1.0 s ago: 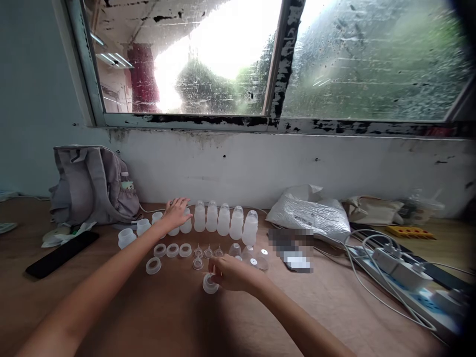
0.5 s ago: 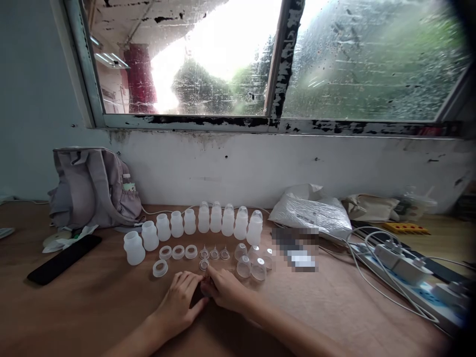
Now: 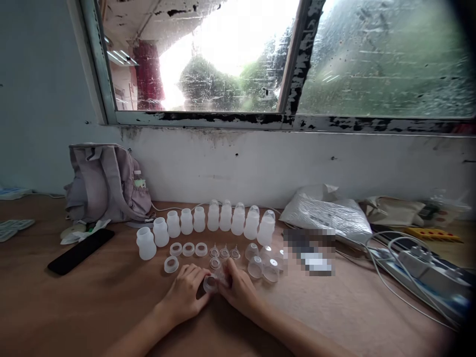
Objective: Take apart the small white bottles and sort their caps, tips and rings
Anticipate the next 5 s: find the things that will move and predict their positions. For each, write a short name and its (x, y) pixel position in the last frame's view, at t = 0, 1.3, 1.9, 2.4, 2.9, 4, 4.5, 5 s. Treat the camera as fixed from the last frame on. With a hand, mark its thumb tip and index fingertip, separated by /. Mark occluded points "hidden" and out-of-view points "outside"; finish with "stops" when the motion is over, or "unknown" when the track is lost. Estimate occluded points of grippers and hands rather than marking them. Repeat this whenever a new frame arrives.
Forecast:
white screw ring: (210, 285) (188, 266) stops
clear silicone bottle tip: (219, 277) (226, 265) (236, 265) (240, 267) hidden hidden hidden hidden
white bottle with ring and tip: (213, 217) (213, 217) (213, 218) (208, 239) (225, 275) (224, 287) (217, 294) (216, 287)
clear domed bottle cap: (213, 204) (213, 204) (214, 204) (202, 220) (228, 258) (240, 261) (266, 244) (294, 276)
left hand: (210, 290)/(212, 278) (194, 269)/(197, 258) (217, 212)/(216, 201) (205, 228)/(205, 216) (236, 295)/(226, 257) (228, 301)/(242, 294) (218, 310)/(237, 310) (222, 301)/(236, 295)
right hand: (221, 281)/(222, 275) (229, 266)/(228, 255) (236, 267)/(236, 256) (237, 274)/(237, 261) (235, 283)/(238, 258) (250, 262)/(243, 250) (280, 246)/(273, 234) (295, 279)/(294, 266)

